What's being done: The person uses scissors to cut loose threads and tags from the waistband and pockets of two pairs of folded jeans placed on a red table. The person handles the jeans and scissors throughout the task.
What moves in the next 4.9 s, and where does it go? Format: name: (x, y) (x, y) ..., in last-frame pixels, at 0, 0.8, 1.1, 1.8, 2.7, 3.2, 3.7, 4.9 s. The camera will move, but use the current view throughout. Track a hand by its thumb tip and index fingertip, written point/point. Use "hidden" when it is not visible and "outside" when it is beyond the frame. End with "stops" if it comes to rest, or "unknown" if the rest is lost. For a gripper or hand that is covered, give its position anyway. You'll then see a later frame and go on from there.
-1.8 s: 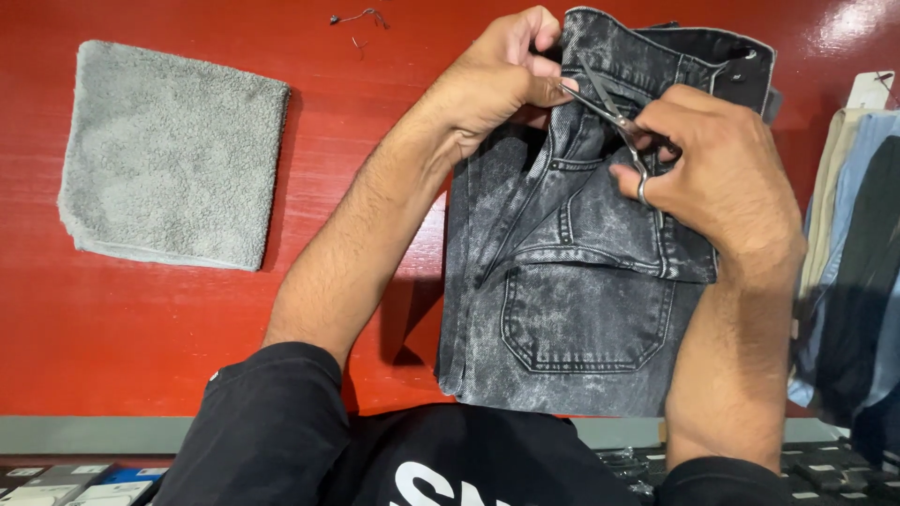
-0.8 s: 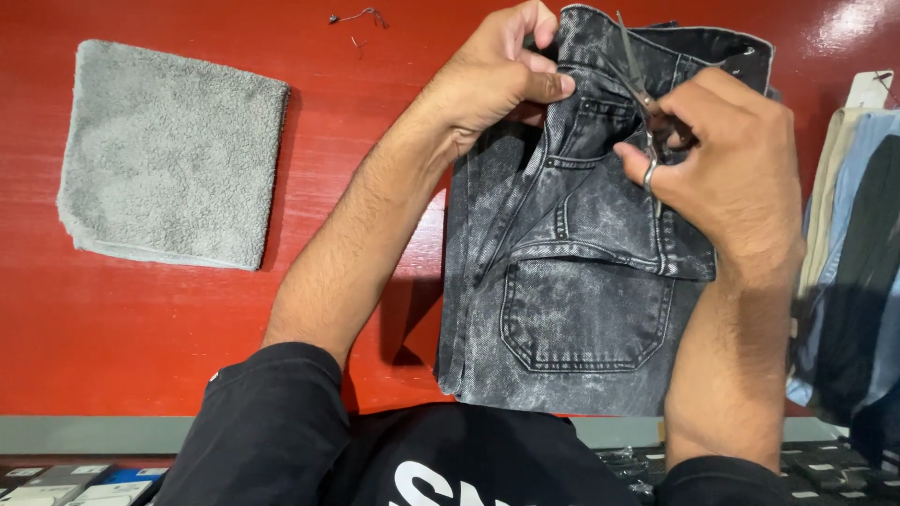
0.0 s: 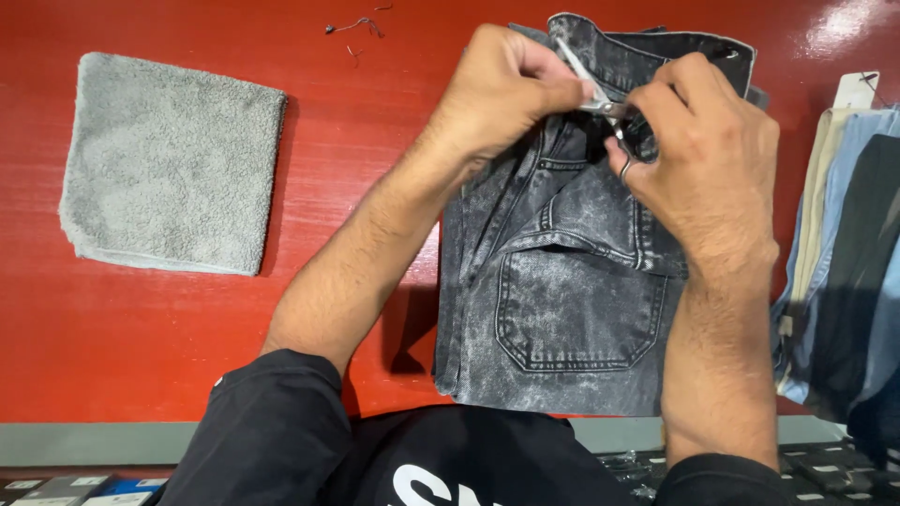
silver scissors: (609, 108) (634, 101) (701, 132) (679, 272) (668, 266) (670, 262) (669, 262) (749, 306)
gray acid-wash jeans: (584, 232) (585, 231) (588, 233) (635, 259) (637, 261) (639, 262) (641, 264) (612, 242)
left hand: (597, 86)/(571, 99) (527, 91)/(492, 111) (560, 102)/(526, 106) (660, 170)/(629, 144) (672, 205)/(682, 162) (672, 212)/(683, 172) (678, 214)/(690, 173) (616, 125)/(617, 95)
right hand: (615, 126)/(642, 110) (610, 152)/(646, 113) (621, 168)/(659, 149) (635, 340)/(640, 323) (618, 336)/(628, 311) (628, 342)/(627, 308) (637, 346)/(631, 311) (688, 395)/(686, 361)

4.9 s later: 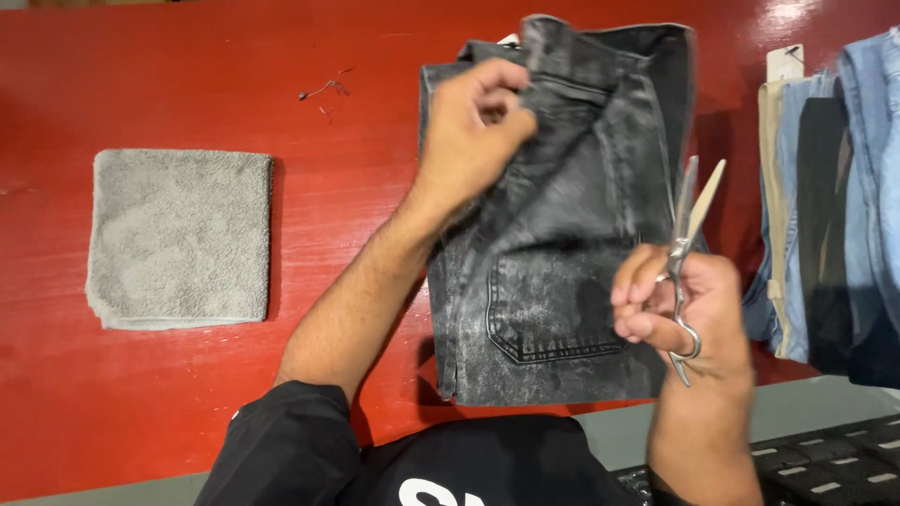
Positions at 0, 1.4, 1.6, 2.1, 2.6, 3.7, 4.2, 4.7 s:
silver scissors: (678, 253) (787, 337) (798, 327) (764, 315) (765, 336) (784, 368) (783, 378) (694, 420)
gray acid-wash jeans: (560, 225) (567, 239) (579, 234) (582, 262) (579, 266) (582, 275) (582, 275) (587, 268)
left hand: (541, 126)/(536, 102) (601, 110)/(583, 47) (608, 140)/(617, 93) (580, 405)/(556, 426) (545, 434)/(547, 431) (635, 327)/(602, 344) (655, 335)/(610, 350) (609, 302)/(615, 330)
right hand: (643, 341)/(642, 315) (726, 359)/(746, 352) (736, 352)/(755, 347) (708, 331)/(729, 323) (717, 336)/(734, 324) (713, 389)/(741, 379) (707, 392)/(742, 383) (697, 499)/(697, 476)

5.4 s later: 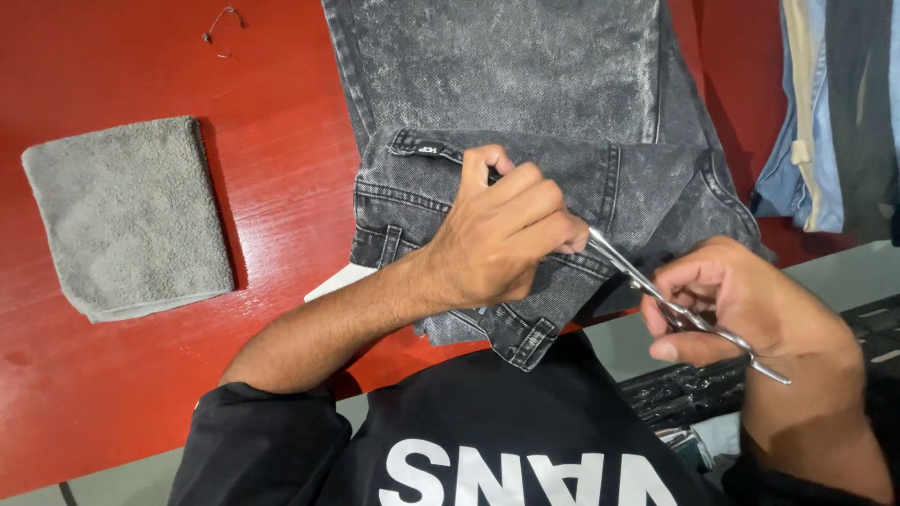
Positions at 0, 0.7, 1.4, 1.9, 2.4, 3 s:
silver scissors: (669, 306) (656, 302) (717, 298) (686, 277) (522, 150) (469, 150)
gray acid-wash jeans: (534, 162) (533, 152) (533, 152) (527, 147) (503, 152) (500, 154)
left hand: (562, 214)/(571, 239) (468, 222)/(515, 218) (286, 81)/(274, 71) (415, 154)/(406, 146) (370, 140)/(380, 150) (381, 127)/(379, 146)
right hand: (647, 355)/(672, 341) (664, 378)/(690, 356) (715, 384)/(713, 345) (663, 359)/(666, 312) (576, 180)/(585, 182) (509, 161)/(522, 157)

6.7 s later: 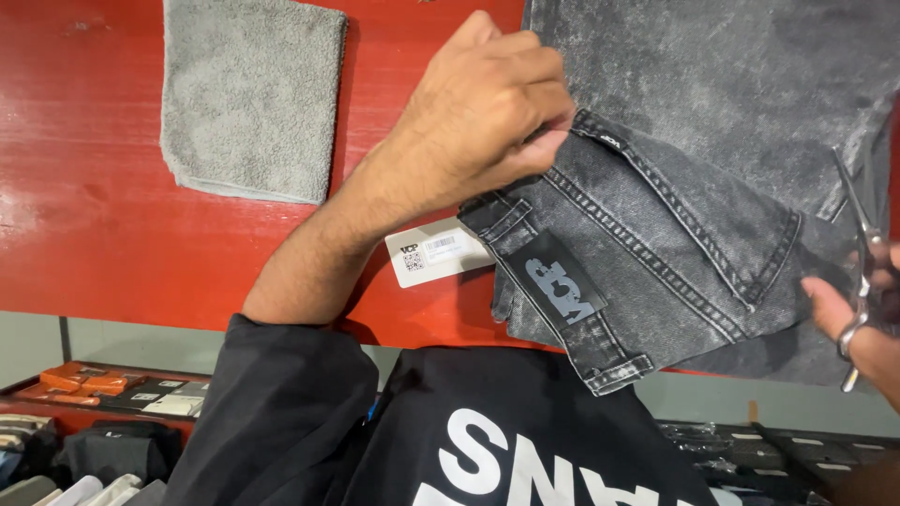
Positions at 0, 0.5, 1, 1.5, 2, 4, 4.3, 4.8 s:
silver scissors: (868, 250) (868, 248) (895, 304) outside (820, 363) hidden outside outside
gray acid-wash jeans: (689, 183) (689, 173) (682, 177) (684, 167) (694, 154) (694, 154) (694, 154) (708, 173)
folded gray towel: (253, 96) (253, 96) (253, 96) (253, 96) (253, 96) (90, 85) (76, 99) (76, 99)
left hand: (559, 118)/(540, 131) outside (485, 146)/(588, 106) (595, 17)/(591, 23) (656, 207)/(648, 125) (228, 77)/(164, 34) (475, 239)/(447, 266) (537, 286)/(483, 323)
right hand: (857, 290)/(867, 267) (805, 290)/(850, 264) (818, 342)/(856, 315) (857, 333)/(889, 319) (765, 323)/(795, 315) unknown

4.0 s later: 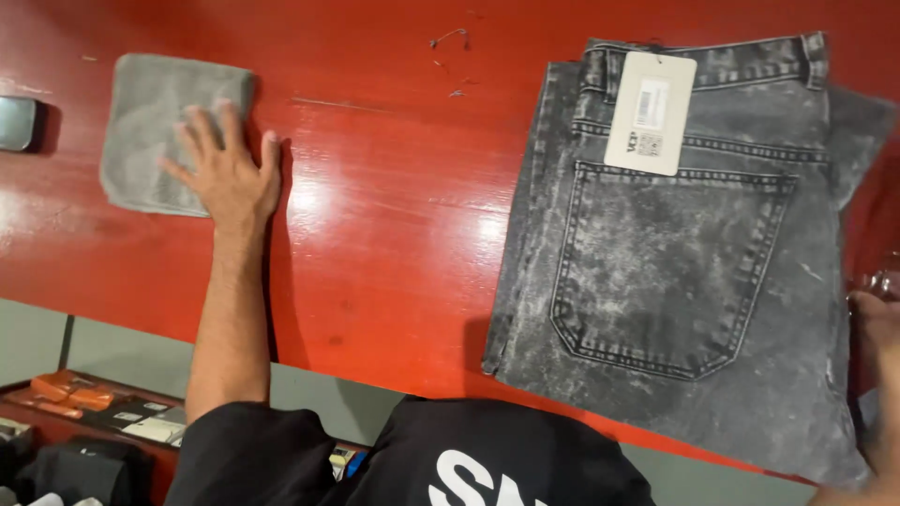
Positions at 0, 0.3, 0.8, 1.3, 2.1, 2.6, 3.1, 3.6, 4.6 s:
silver scissors: hidden (879, 260) outside stops
gray acid-wash jeans: (682, 246) (682, 246) (681, 263) (660, 320) (647, 261) (671, 242) (661, 231) (683, 224) (623, 236)
folded gray towel: (177, 136) (163, 146) (163, 146) (163, 146) (163, 146) outside outside outside hidden
left hand: (290, 142)/(246, 105) (480, 302)/(452, 323) (528, 351)/(477, 380) (489, 248)/(521, 264) (547, 225)/(543, 187) (513, 55)/(499, 2) outside (744, 309)/(714, 223) outside

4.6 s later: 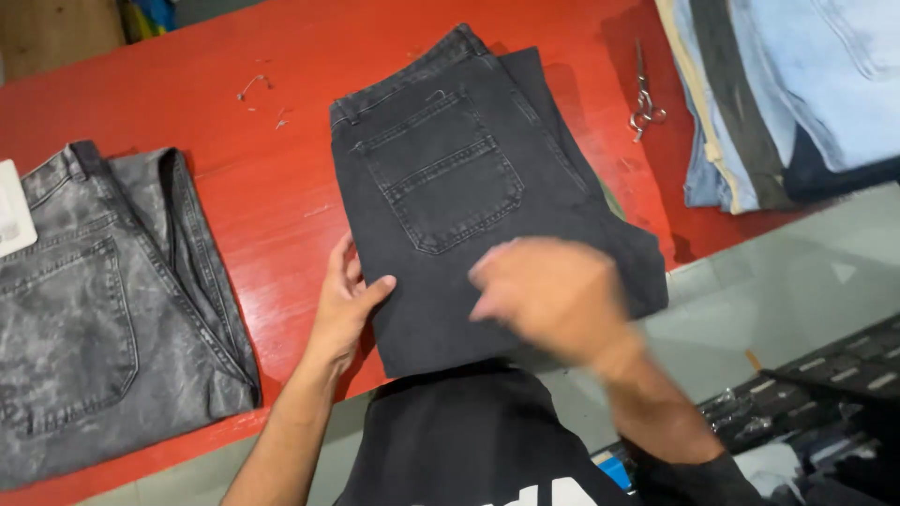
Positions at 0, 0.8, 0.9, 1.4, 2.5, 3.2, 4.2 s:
silver scissors: (643, 96) (643, 96) (604, 107) outside (393, 24) (402, 61) (467, 86)
black jeans: (485, 211) (536, 221) (536, 225) (535, 222) (523, 214) (512, 211) (487, 199)
left hand: (389, 270)/(357, 231) (430, 103)/(442, 91) (438, 106)/(437, 105) (418, 76)/(420, 81) (409, 123)/(425, 114) (404, 113)/(417, 112) unknown
right hand: (473, 327)/(479, 294) (663, 138)/(660, 118) (649, 148)/(649, 134) (594, 41)/(584, 13) (537, 19)/(506, 9) (547, 56)/(506, 52) (582, 125)/(568, 96)

